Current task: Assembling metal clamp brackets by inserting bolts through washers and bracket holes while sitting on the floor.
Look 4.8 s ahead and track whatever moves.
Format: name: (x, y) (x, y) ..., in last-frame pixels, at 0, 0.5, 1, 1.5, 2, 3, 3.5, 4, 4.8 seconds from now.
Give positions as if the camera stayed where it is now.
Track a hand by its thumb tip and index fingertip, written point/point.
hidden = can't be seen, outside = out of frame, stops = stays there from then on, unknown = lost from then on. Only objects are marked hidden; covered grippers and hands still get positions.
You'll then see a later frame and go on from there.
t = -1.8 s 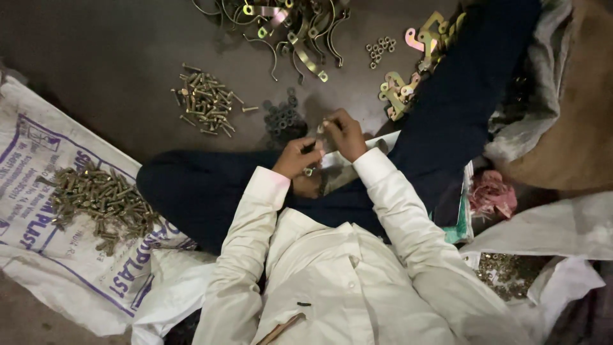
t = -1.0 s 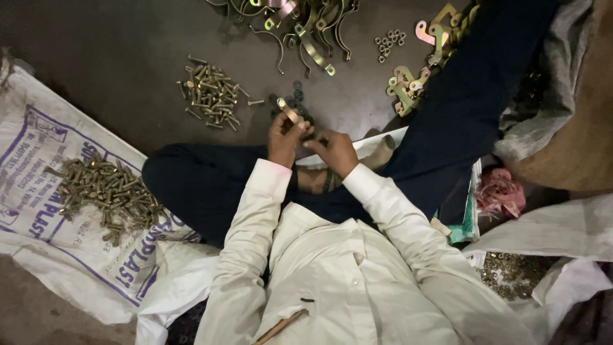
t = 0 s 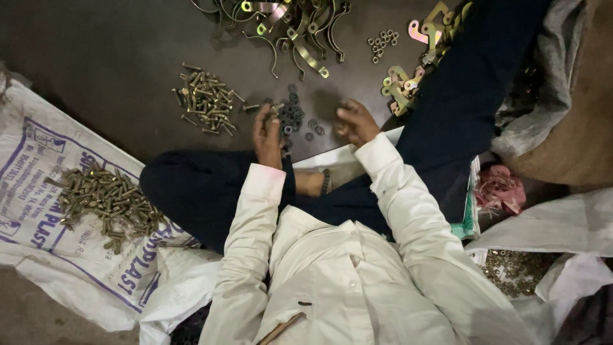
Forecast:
curved metal clamp half: (275, 127) (286, 134) (289, 140) (281, 133) (281, 134) (280, 138) (282, 136) (286, 135) (288, 138)
flat hook-shaped metal plate: (396, 98) (396, 98) (396, 98) (396, 98) (396, 98) (396, 98) (400, 90) (377, 79) (378, 77)
brass-coloured bolt: (277, 107) (296, 113) (302, 118) (289, 110) (286, 109) (285, 111) (289, 111) (295, 113) (298, 114)
black washer: (319, 129) (314, 127) (309, 119) hidden hidden hidden hidden hidden hidden
black washer: (309, 136) (309, 135) (309, 135) (309, 134) (305, 156) hidden hidden hidden hidden
left hand: (277, 122)/(269, 106) (281, 119)/(288, 115) (285, 122)/(297, 119) (274, 118)/(285, 111) (271, 116)/(279, 109) (270, 118)/(282, 116) (274, 117)/(282, 108) (281, 118)/(290, 112) (282, 121)/(291, 115)
right hand: (340, 111)/(339, 104) (317, 136)/(316, 124) (309, 126)/(310, 116) (318, 136)/(313, 126) (309, 154)/(305, 147) (288, 169)/(283, 153) (400, 93)/(399, 92) (378, 87)/(384, 84) (378, 98)/(384, 89)

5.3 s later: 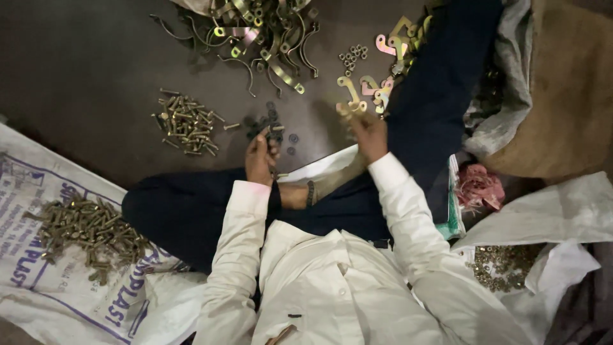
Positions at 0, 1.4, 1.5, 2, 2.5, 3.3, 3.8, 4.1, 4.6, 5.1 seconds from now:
curved metal clamp half: (268, 151) (272, 157) (275, 162) (277, 160) (280, 162) (259, 153) (261, 151) (261, 151) (263, 151) (269, 152)
curved metal clamp half: (283, 74) (283, 74) (283, 74) (283, 74) (283, 74) (283, 74) (287, 76) (287, 97) (289, 134) (291, 148)
flat hook-shaped metal plate: (349, 114) (272, 141) (286, 143) (283, 145) (289, 146) (257, 134) (260, 135) (260, 136) (264, 136) (270, 138)
flat hook-shaped metal plate: hidden (289, 178) (281, 168) (279, 170) (282, 173) (265, 162) (267, 160) (267, 160) (269, 164) (272, 164)
brass-coloured bolt: (276, 128) hidden hidden hidden hidden (262, 124) (266, 125) (266, 125) hidden hidden
left hand: (261, 137)/(269, 130) (259, 135)/(278, 134) (272, 139)/(288, 140) (275, 140)/(286, 145) (278, 140)/(290, 143) (246, 137)/(259, 138) (247, 137)/(261, 139) (248, 137)/(262, 140) (253, 137)/(266, 135) (260, 134)/(273, 130)
right hand: (349, 120)/(348, 121) (290, 170)/(289, 179) (313, 141)/(310, 144) (297, 144)/(293, 133) (298, 143)/(299, 128) (275, 180)/(269, 167) (302, 99)/(311, 88) (307, 111)/(301, 105) (305, 145)/(299, 135) (298, 147)/(292, 139)

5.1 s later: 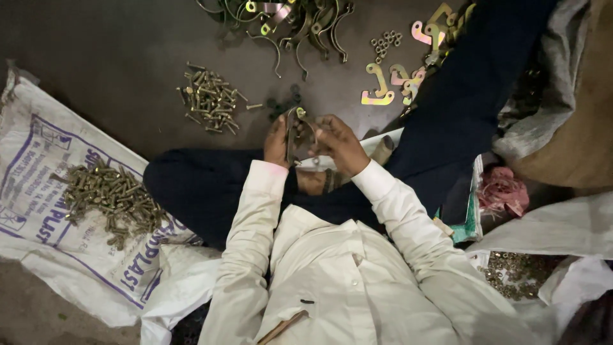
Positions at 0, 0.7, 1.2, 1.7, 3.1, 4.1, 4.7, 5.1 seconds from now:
curved metal clamp half: (287, 136) (281, 130) (301, 141) (289, 129) stops
curved metal clamp half: (312, 133) (315, 129) (312, 134) (299, 130) (311, 130) (310, 129) stops
small metal nut: hidden hidden hidden (386, 47) (306, 118) stops
left hand: (280, 117)/(293, 113) (265, 118)/(292, 108) (295, 124)/(314, 121) (288, 120)/(298, 110) (317, 140)/(295, 109) stops
right hand: (319, 133)/(313, 124) (316, 134)/(311, 122) (307, 156)/(310, 111) (378, 51)/(386, 47) (308, 118)/(315, 113) (309, 124)/(310, 115) (307, 140)/(316, 115) (305, 138)/(320, 112)

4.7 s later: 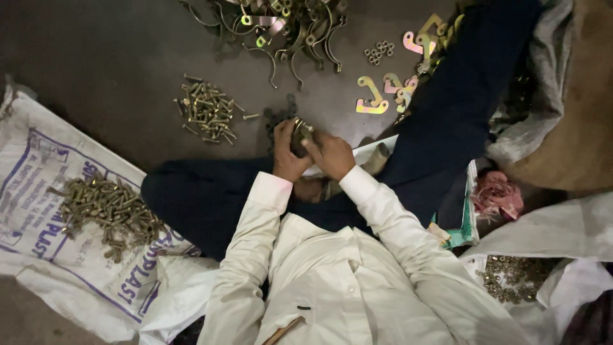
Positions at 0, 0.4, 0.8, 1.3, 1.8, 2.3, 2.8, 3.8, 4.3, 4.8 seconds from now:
curved metal clamp half: (292, 139) (291, 137) (292, 138) (292, 138) (293, 135) (293, 137) (292, 137) (283, 129) (272, 126) (274, 125)
curved metal clamp half: (306, 135) (306, 133) (308, 135) (306, 133) (306, 131) (305, 132) (302, 132) (291, 128) (281, 123) (283, 123)
left hand: (314, 147)/(294, 120) (314, 147)/(294, 119) (319, 150)/(293, 119) (318, 150)/(295, 120) (315, 149)/(293, 120) (319, 149)/(292, 121) (317, 145)/(291, 118) (303, 142)/(290, 118) (295, 136)/(279, 115) (298, 135)/(280, 113)
right hand: (304, 148)/(313, 123) (303, 146)/(316, 120) (308, 134)/(310, 124) (306, 142)/(315, 132) (301, 148)/(312, 125) (305, 132)/(310, 120) (300, 130)/(304, 120) (323, 106)/(319, 114) (326, 134)/(323, 126) (311, 158)/(297, 148)

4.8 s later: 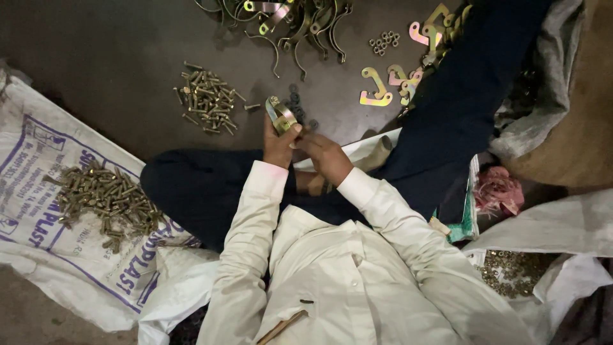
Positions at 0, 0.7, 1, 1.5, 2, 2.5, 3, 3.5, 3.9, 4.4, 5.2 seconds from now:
curved metal clamp half: (275, 117) (272, 117) (271, 115) (271, 114) (274, 118) (290, 123) (290, 123) hidden hidden hidden hidden
curved metal clamp half: (284, 115) (284, 113) (283, 112) (283, 109) (285, 113) (297, 119) (297, 120) hidden hidden hidden hidden
curved metal clamp half: hidden hidden hidden hidden hidden hidden hidden hidden hidden (325, 51) (312, 108)
left hand: (299, 128)/(282, 105) (298, 127)/(275, 100) (298, 126)/(277, 102) (298, 126)/(275, 103) (298, 127)/(276, 103) (314, 137)/(284, 101) (310, 134)/(284, 104) (334, 147)/(317, 111) (324, 144)/(319, 118) (320, 132)/(319, 120) (302, 116)/(310, 105)
right hand: (312, 152)/(299, 141) (300, 170)/(310, 169) (302, 155)/(306, 145) (300, 149)/(304, 139) (291, 145)/(305, 149) (296, 111)/(299, 104) (293, 102)/(302, 106) (331, 112)/(330, 101) (187, 238)/(149, 235) (339, 77)/(341, 73) (332, 105)/(328, 100)

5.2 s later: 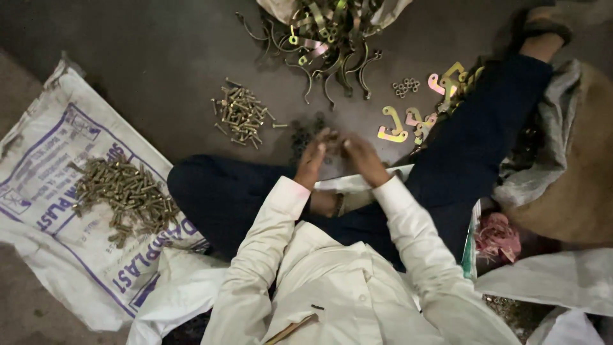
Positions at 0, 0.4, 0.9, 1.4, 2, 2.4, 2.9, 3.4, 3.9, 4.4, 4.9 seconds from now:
curved metal clamp half: (331, 140) (332, 145) (332, 151) (332, 156) (308, 137) (307, 137) (280, 129) (291, 141) (296, 148) (300, 150) (304, 152)
brass-coloured bolt: (280, 126) (280, 126) (282, 118) (346, 144) (294, 128) (293, 129) (276, 118) (295, 123) (301, 128) (308, 132) (316, 136)
brass-coloured bolt: hidden hidden hidden hidden (330, 157) (322, 157) (312, 161) (302, 165) (304, 170) (306, 174) (307, 181)
black washer: hidden hidden hidden hidden hidden hidden hidden (324, 114) (323, 118) (350, 126) (337, 135)
left hand: (322, 146)/(330, 136) (320, 143)/(329, 145) (324, 150)/(328, 151) (332, 156)/(335, 155) (311, 140)/(315, 134) (312, 141)/(312, 133) (285, 136)/(277, 119) (290, 142)/(287, 122) (294, 142)/(293, 129) (303, 142)/(302, 132) (299, 138)/(309, 136)
right hand: (351, 139)/(347, 134) (285, 131)/(288, 109) (287, 120)/(285, 113) (353, 139)/(356, 134) (341, 155)/(342, 153) (322, 164)/(325, 155) (332, 165)/(340, 140) (344, 145)/(342, 141) (325, 132)/(319, 118) (350, 125)/(349, 125) (337, 136)/(341, 128)

